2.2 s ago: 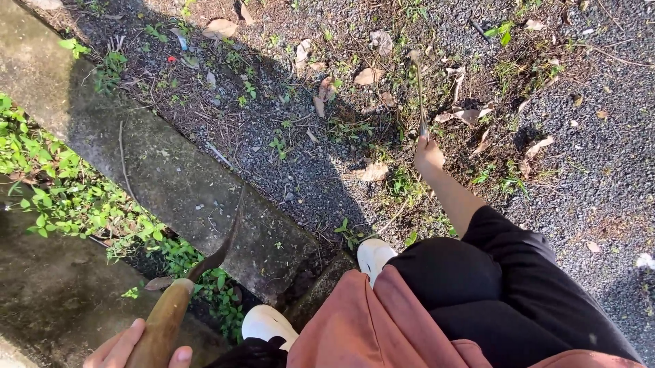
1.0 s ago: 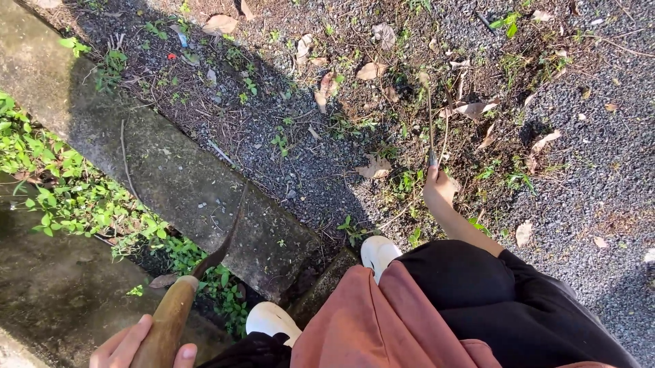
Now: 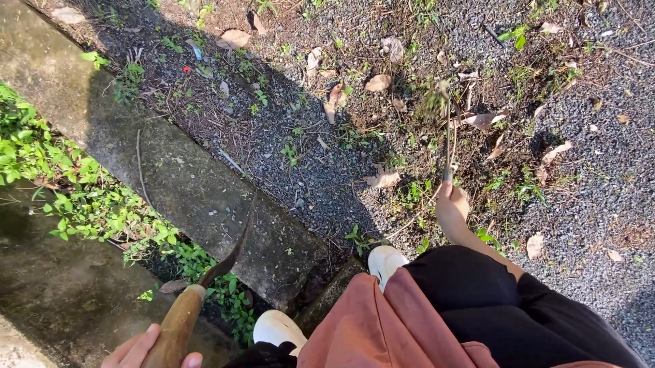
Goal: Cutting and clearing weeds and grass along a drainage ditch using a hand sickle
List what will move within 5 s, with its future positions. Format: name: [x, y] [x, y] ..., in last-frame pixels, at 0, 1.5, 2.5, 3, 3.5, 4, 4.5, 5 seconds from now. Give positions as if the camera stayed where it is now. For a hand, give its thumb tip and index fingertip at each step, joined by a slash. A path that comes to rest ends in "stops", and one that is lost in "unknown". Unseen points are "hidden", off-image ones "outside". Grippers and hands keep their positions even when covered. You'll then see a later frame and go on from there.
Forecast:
curved sickle with wooden handle: [204, 282] [199, 285] [270, 274] [270, 263] [277, 263] [275, 262] [278, 264] [289, 271]
small metal hand rake with gray handle: [448, 143] [438, 142] [390, 115] [366, 125] [364, 129] stops
left hand: [200, 351]/[156, 322] [147, 347]/[170, 324] outside/[266, 314] outside/[265, 307] outside/[271, 310] outside/[271, 309] outside/[274, 310] outside/[284, 316]
right hand: [449, 180]/[441, 195] [440, 184]/[436, 193] [413, 163]/[414, 169] [396, 172]/[397, 180] [392, 171]/[393, 179] stops

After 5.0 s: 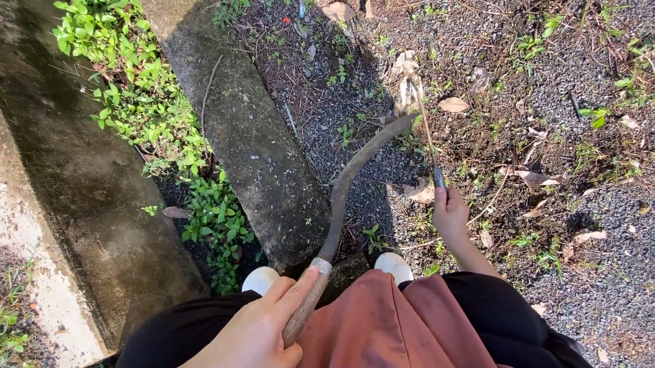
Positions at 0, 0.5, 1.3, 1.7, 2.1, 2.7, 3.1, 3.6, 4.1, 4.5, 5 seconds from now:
curved sickle with wooden handle: [336, 231] [325, 235] [302, 245] [304, 240] [305, 243] [303, 248] [300, 248] [301, 243] [294, 251] stops
small metal hand rake with gray handle: [430, 140] [451, 141] [504, 146] [496, 166] [495, 171] [494, 175] [534, 157] [484, 181] [492, 165] [493, 184] [495, 111]
left hand: [288, 346]/[316, 268] [288, 340]/[310, 265] [277, 311]/[268, 247] [272, 316]/[272, 248] [277, 314]/[278, 254] [278, 318]/[280, 259] [274, 290]/[270, 254] [269, 311]/[272, 248] [272, 264]/[261, 253] [272, 319]/[277, 257] [274, 284]/[267, 256]
right hand: [439, 190]/[436, 198] [452, 189]/[444, 199] [492, 178]/[480, 187] [486, 197]/[472, 207] [486, 203]/[471, 214] [484, 211]/[471, 222] [519, 185]/[499, 194] [473, 212]/[463, 222] [480, 195]/[466, 206] [483, 213]/[471, 223] [489, 139]/[478, 151]

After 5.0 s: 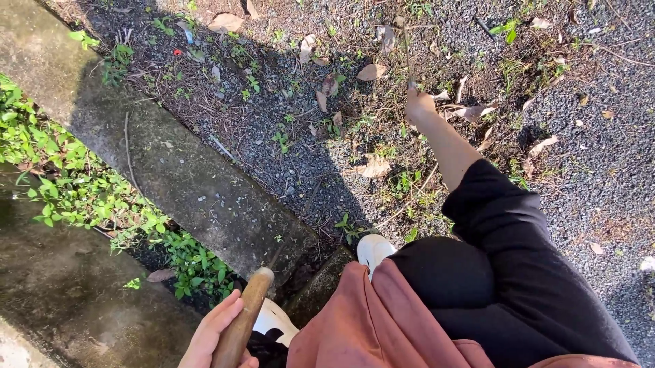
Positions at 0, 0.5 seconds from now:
small metal hand rake with gray handle: [407, 61] [413, 140]
left hand: [248, 319]/[237, 293] [239, 296]/[231, 285]
right hand: [413, 91]/[409, 105] [421, 172]/[416, 184]

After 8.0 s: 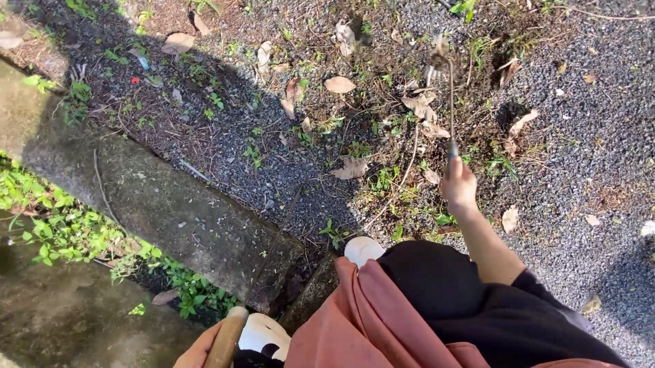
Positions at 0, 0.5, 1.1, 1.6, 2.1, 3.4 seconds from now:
curved sickle with wooden handle: [235, 317] [243, 285] [232, 283] [229, 279] [231, 276] [232, 284]
small metal hand rake with gray handle: [452, 112] [359, 116] [337, 124] [332, 121] [321, 127] [398, 113]
left hand: [239, 318]/[227, 317] outside/[226, 317] outside/[215, 316] outside/[214, 313] outside/[218, 311] outside/[214, 318]
right hand: [456, 159]/[443, 170] [390, 153]/[395, 163] [373, 160]/[377, 166] [371, 161]/[374, 164] [360, 165]/[365, 169] [412, 150]/[406, 166]

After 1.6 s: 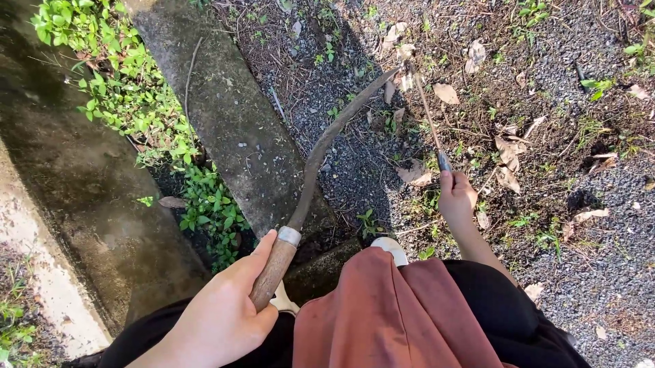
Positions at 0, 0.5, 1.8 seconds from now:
small metal hand rake with gray handle: [430, 121] [417, 121] [490, 144]
right hand: [446, 173]/[445, 178] [435, 172]/[434, 178] [486, 183]/[470, 195]

